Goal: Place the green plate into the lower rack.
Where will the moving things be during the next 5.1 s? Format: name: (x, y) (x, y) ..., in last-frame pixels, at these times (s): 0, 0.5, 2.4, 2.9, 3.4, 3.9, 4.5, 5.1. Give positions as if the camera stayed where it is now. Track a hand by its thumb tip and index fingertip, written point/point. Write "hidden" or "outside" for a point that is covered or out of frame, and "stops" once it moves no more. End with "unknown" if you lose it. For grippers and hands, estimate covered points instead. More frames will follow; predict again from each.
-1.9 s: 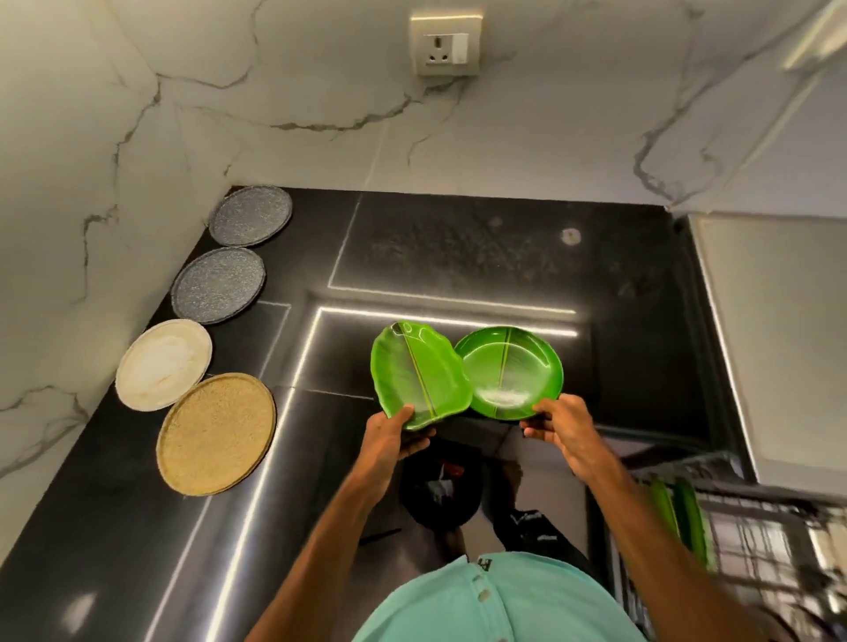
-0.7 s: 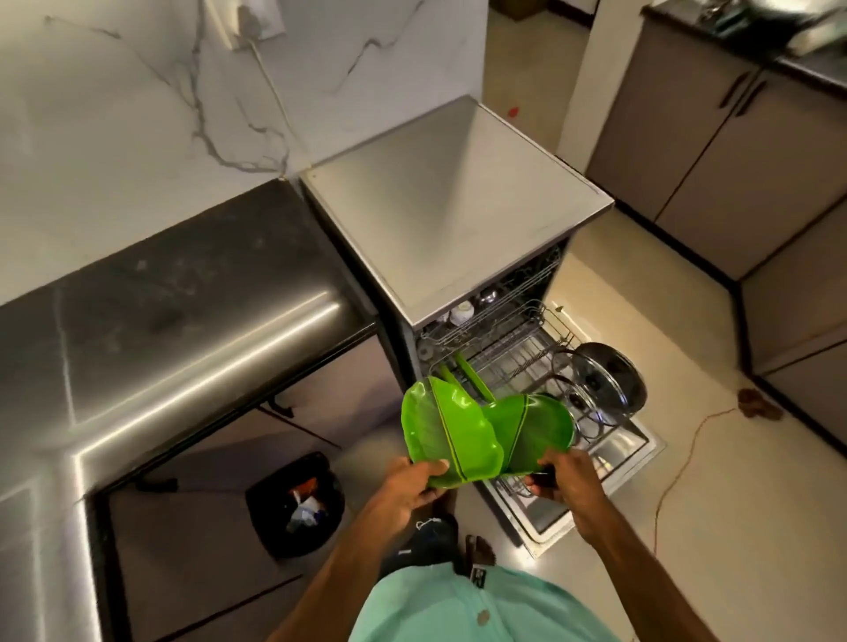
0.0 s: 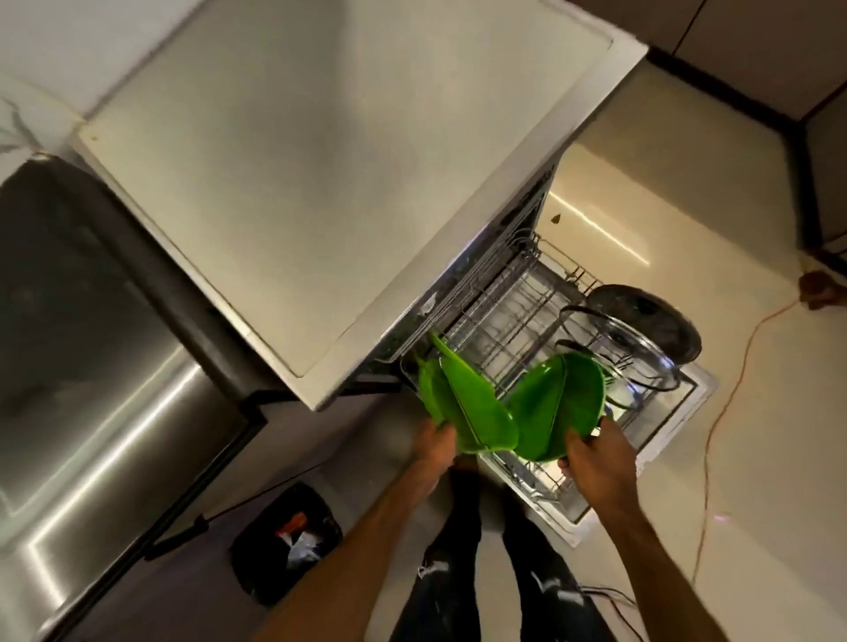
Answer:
green leaf-shaped plate: (470, 401) (469, 351) hidden (478, 348) (472, 349) stops
round green plate: (555, 405) (543, 375) (548, 365) (537, 372) (539, 360) stops
left hand: (453, 424)/(458, 430) (477, 371)/(467, 372) unknown
right hand: (570, 441)/(579, 440) (544, 399)/(561, 393) (561, 383)/(567, 377) (548, 391)/(553, 387) (549, 380)/(556, 374) (548, 376)/(553, 370) (546, 376)/(552, 372) (557, 376)/(548, 375)

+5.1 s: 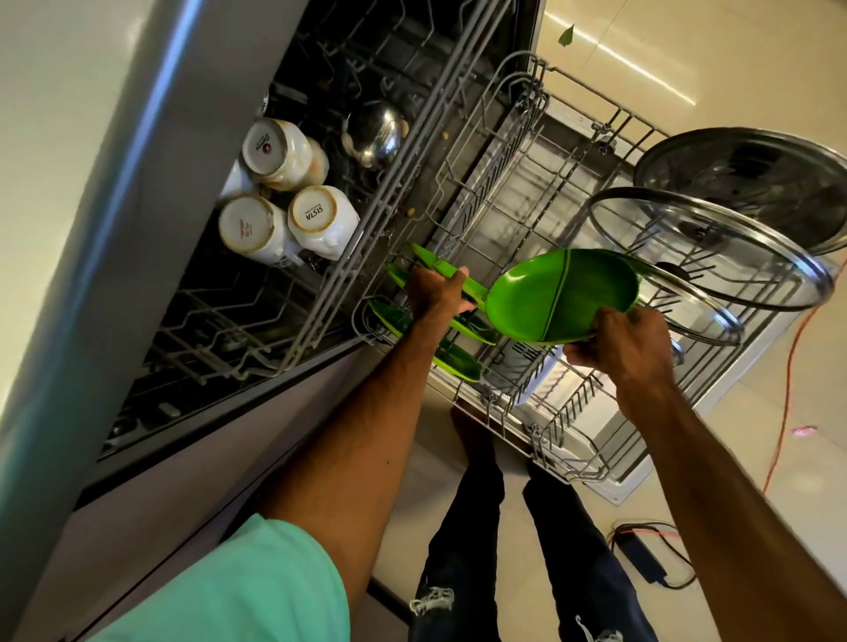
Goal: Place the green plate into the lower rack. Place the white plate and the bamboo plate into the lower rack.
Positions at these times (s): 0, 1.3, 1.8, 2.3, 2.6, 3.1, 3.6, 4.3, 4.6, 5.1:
green leaf-shaped plate: (451, 275) (465, 290) stops
round green plate: (561, 295) (475, 256) stops
left hand: (468, 272)/(445, 282) (451, 259)/(431, 246) (471, 255)/(455, 253) (481, 305)/(477, 292) (470, 440)/(490, 433) outside outside outside outside outside
right hand: (604, 321)/(586, 320) (518, 278)/(506, 283) (525, 250)/(517, 278) (532, 294)/(521, 322) (529, 405)/(507, 425) outside outside outside outside outside

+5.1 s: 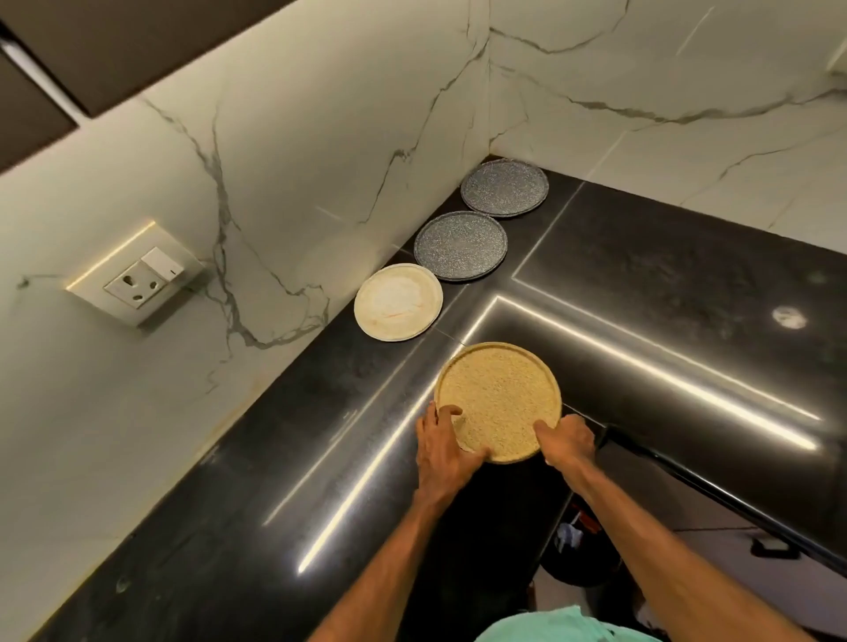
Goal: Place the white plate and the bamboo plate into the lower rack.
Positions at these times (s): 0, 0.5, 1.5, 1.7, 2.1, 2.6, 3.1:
tan bamboo plate: (498, 401) (507, 379) (581, 411) (572, 416) (575, 437) (788, 551) outside
white plate: (398, 302) (398, 301) (495, 416) (498, 420) (519, 434) (645, 511) outside
left hand: (492, 451)/(463, 414) (430, 359)/(406, 325) (475, 452)/(449, 407) (481, 451)/(444, 429) (504, 462)/(506, 457) (621, 556)/(620, 532) outside
right hand: (532, 422)/(552, 436) (556, 384)/(556, 395) (622, 472)/(633, 459) (618, 484)/(623, 472) (625, 510)/(624, 497) outside outside

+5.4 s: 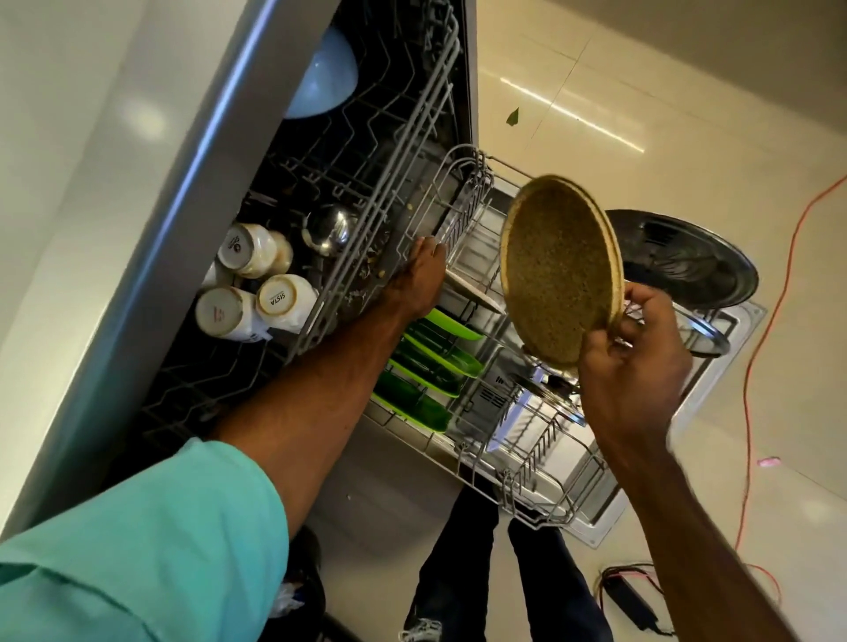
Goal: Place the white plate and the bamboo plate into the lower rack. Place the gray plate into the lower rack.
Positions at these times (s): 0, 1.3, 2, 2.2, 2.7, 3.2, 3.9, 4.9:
tan bamboo plate: (560, 271) (464, 239) (478, 243) stops
left hand: (435, 281)/(440, 243) (424, 274)/(429, 230) (440, 305)/(435, 256) (442, 350)/(440, 296) outside outside outside outside
right hand: (598, 330)/(618, 290) (499, 248)/(502, 231) (525, 291)/(518, 262) (525, 358)/(520, 326) outside outside outside outside

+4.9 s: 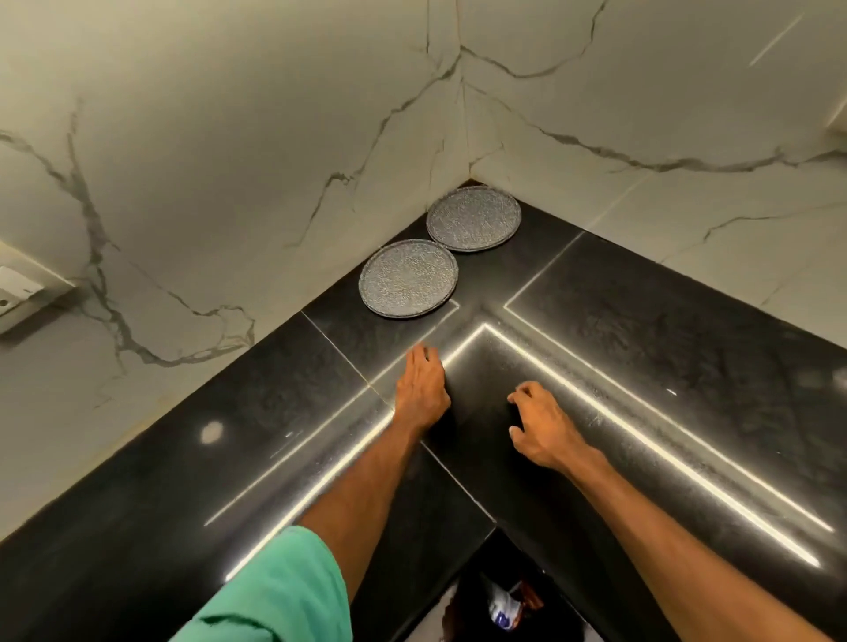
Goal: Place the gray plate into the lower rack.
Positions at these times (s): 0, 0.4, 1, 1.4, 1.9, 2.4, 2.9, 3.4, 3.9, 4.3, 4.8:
gray speckled plate: (408, 278) (412, 285) (434, 367) (426, 358) (429, 375) (518, 477) outside outside outside outside hidden
gray speckled plate: (474, 218) (474, 218) (485, 225) (498, 282) (567, 390) (584, 515) outside outside hidden hidden hidden
left hand: (429, 391)/(433, 370) (441, 331)/(434, 315) (426, 418)/(424, 407) (408, 392)/(395, 382) (407, 422)/(408, 418) (510, 535)/(526, 550) outside outside outside outside unknown
right hand: (515, 427)/(511, 397) (511, 373)/(505, 359) (471, 278)/(483, 244) (516, 320)/(507, 317) (564, 468)/(544, 447) (568, 609)/(563, 589) outside outside unknown

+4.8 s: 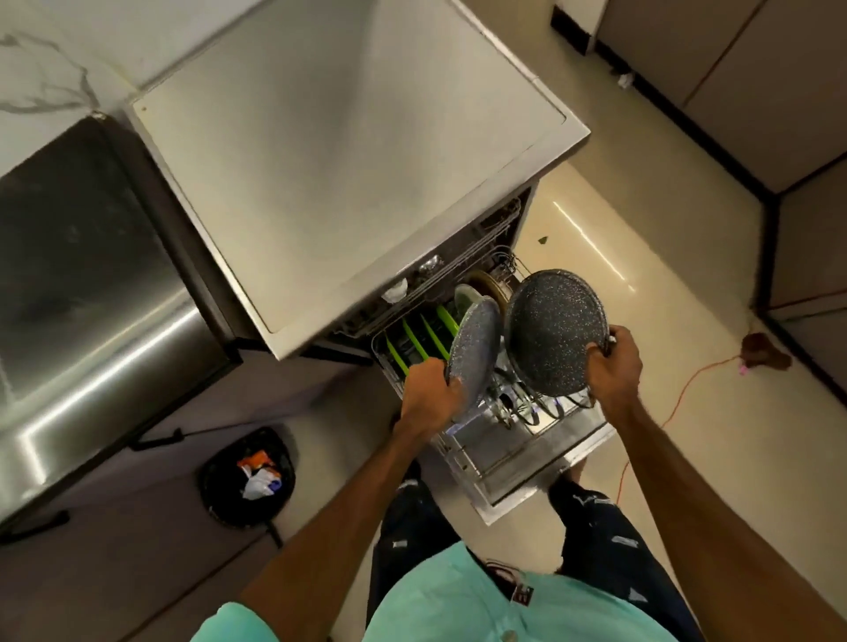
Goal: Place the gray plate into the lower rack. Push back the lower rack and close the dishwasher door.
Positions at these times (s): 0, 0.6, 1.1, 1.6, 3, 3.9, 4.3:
gray speckled plate: (474, 357) (577, 265) (531, 286) (518, 295) stops
gray speckled plate: (556, 332) (614, 287) (614, 294) (600, 277) (532, 275) stops
left hand: (456, 379)/(444, 391) (539, 252)/(551, 248) (529, 274)/(531, 271) (506, 283)/(514, 262) (524, 329)/(517, 307) (548, 456)/(556, 461) (521, 442)/(522, 443)
right hand: (593, 348)/(600, 331) (644, 303)/(659, 291) (643, 307)/(653, 295) (630, 290)/(636, 277) (563, 289)/(556, 287) (581, 442)/(576, 440) (569, 413)/(568, 411)

